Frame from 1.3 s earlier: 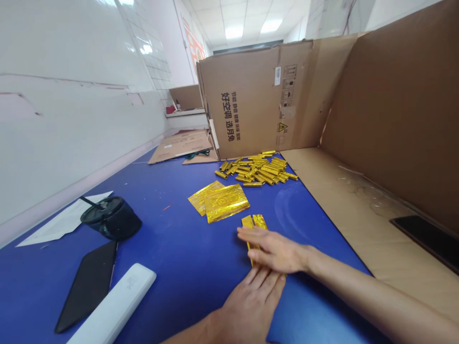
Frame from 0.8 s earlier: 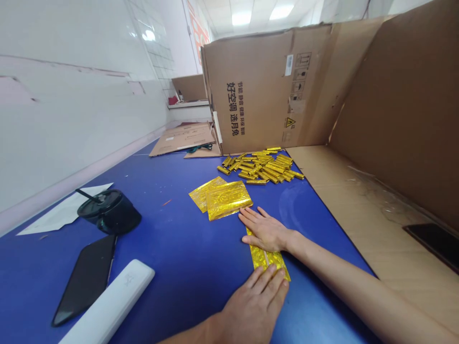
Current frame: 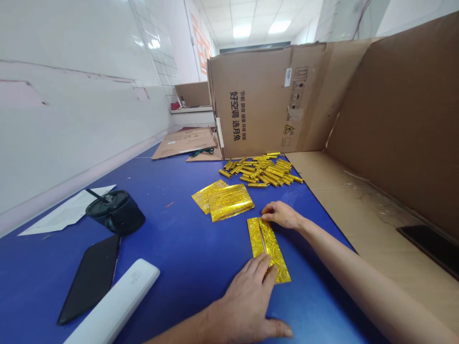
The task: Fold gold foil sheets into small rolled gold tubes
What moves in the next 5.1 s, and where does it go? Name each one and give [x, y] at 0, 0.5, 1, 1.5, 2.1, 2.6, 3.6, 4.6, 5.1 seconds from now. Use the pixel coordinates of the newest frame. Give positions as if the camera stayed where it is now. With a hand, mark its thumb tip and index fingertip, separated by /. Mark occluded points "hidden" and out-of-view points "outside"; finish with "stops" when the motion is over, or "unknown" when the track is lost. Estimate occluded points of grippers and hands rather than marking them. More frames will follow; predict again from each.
folded gold foil sheet: [268, 247] [268, 249] [269, 250] [268, 249] [270, 255] [270, 258] [268, 253] [272, 263] [271, 262]
left hand: [298, 342]/[279, 268] [297, 343]/[280, 267] outside/[279, 269] [297, 342]/[280, 268] outside/[279, 270] [291, 331]/[294, 295] outside/[296, 287] [269, 275]/[279, 267] [265, 282]/[277, 273]
right hand: [264, 217]/[262, 217] [262, 219]/[264, 221] [266, 221]/[262, 218] [267, 221]/[265, 217] [248, 236]/[244, 216] unknown

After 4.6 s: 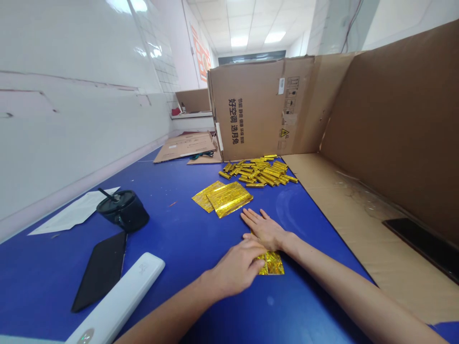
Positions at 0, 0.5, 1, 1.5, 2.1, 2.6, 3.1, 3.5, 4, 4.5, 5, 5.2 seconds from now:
folded gold foil sheet: [268, 254] [267, 253] [266, 243] [264, 239] [265, 234] [265, 236] [266, 237] stops
left hand: [265, 263]/[274, 256] [262, 271]/[272, 263] [264, 270]/[273, 263] [264, 277]/[274, 260] [260, 254]/[260, 254] [259, 250]/[256, 257] [260, 250]/[254, 252] [262, 248]/[254, 253] [262, 249]/[254, 253] [262, 251]/[255, 250] [260, 250]/[259, 250] [263, 261]/[265, 263]
right hand: [244, 236]/[241, 216] [248, 232]/[246, 213] [286, 264]/[272, 263] [280, 257]/[274, 261] [280, 248]/[278, 254] [282, 251]/[274, 240] [285, 253]/[278, 255] [284, 253]/[277, 257] [283, 254]/[277, 259] [284, 256]/[276, 259] [281, 261]/[278, 261] [282, 263]/[276, 258]

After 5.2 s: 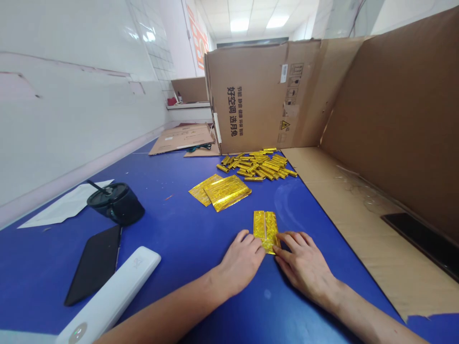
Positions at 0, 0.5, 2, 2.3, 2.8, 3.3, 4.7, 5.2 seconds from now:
folded gold foil sheet: [266, 232] [265, 231] [279, 243] [272, 241] [271, 240] [275, 238] [269, 262] [267, 262]
left hand: [260, 254]/[263, 256] [278, 284]/[273, 251] [267, 261]/[264, 239] [270, 262]/[264, 238] [280, 306]/[270, 254] [280, 308]/[275, 256] [263, 264]/[260, 245] [258, 268]/[258, 244]
right hand: [280, 256]/[273, 252] [283, 278]/[272, 245] [275, 330]/[258, 282] [270, 261]/[259, 244] [273, 265]/[260, 244] [260, 264]/[247, 243] [269, 260]/[258, 238] [269, 263]/[258, 238]

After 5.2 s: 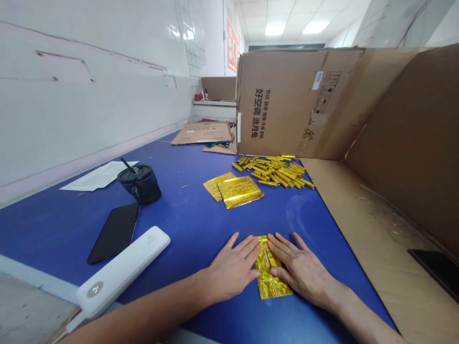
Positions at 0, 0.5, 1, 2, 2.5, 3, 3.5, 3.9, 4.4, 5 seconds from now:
folded gold foil sheet: [270, 269] [267, 268] [259, 260] [259, 262] [258, 262] [260, 250] stops
left hand: [261, 272]/[264, 248] [262, 276]/[263, 250] [256, 254]/[257, 243] [256, 303]/[266, 248] [253, 304]/[266, 248] [256, 302]/[267, 249] [259, 275]/[265, 250] [262, 286]/[265, 250] [257, 281]/[263, 256] [266, 280]/[266, 235]
right hand: [273, 269]/[265, 243] [261, 275]/[256, 240] [270, 263]/[264, 242] [290, 278]/[266, 264] [274, 298]/[261, 283] [274, 264]/[270, 274] [272, 284]/[263, 278] [271, 262]/[263, 264] [273, 265]/[264, 267] [276, 265]/[264, 254]

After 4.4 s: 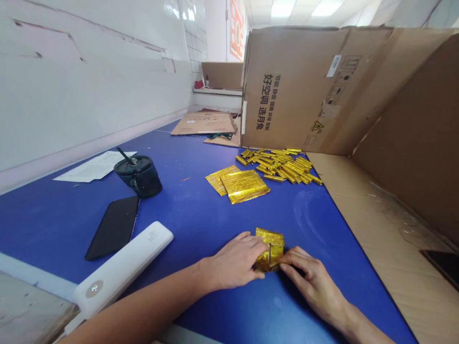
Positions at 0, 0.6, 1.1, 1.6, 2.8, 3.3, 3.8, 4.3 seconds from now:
left hand: [266, 280]/[271, 255] [278, 282]/[275, 234] [268, 283]/[266, 260] [267, 280]/[268, 263] [258, 256]/[274, 244] [276, 292]/[278, 260] [271, 318]/[282, 266] [264, 330]/[279, 272]
right hand: [283, 265]/[273, 266] [285, 264]/[272, 253] [283, 263]/[273, 256] [283, 267]/[279, 271] [283, 264]/[274, 253] [288, 261]/[282, 253] [286, 264]/[283, 253] unknown

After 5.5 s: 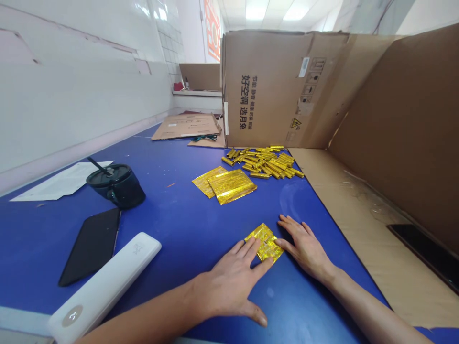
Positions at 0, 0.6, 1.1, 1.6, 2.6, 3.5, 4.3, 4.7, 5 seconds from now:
folded gold foil sheet: [265, 245] [263, 244] [262, 247] [263, 246] [266, 246] [257, 240] [264, 241] stops
right hand: [278, 239]/[277, 223] [279, 243]/[265, 228] [272, 249]/[259, 232] [273, 245]/[260, 230] [275, 248]/[271, 223] [267, 274]/[256, 237] [273, 267]/[261, 255] [275, 260]/[264, 263] [279, 255]/[270, 255]

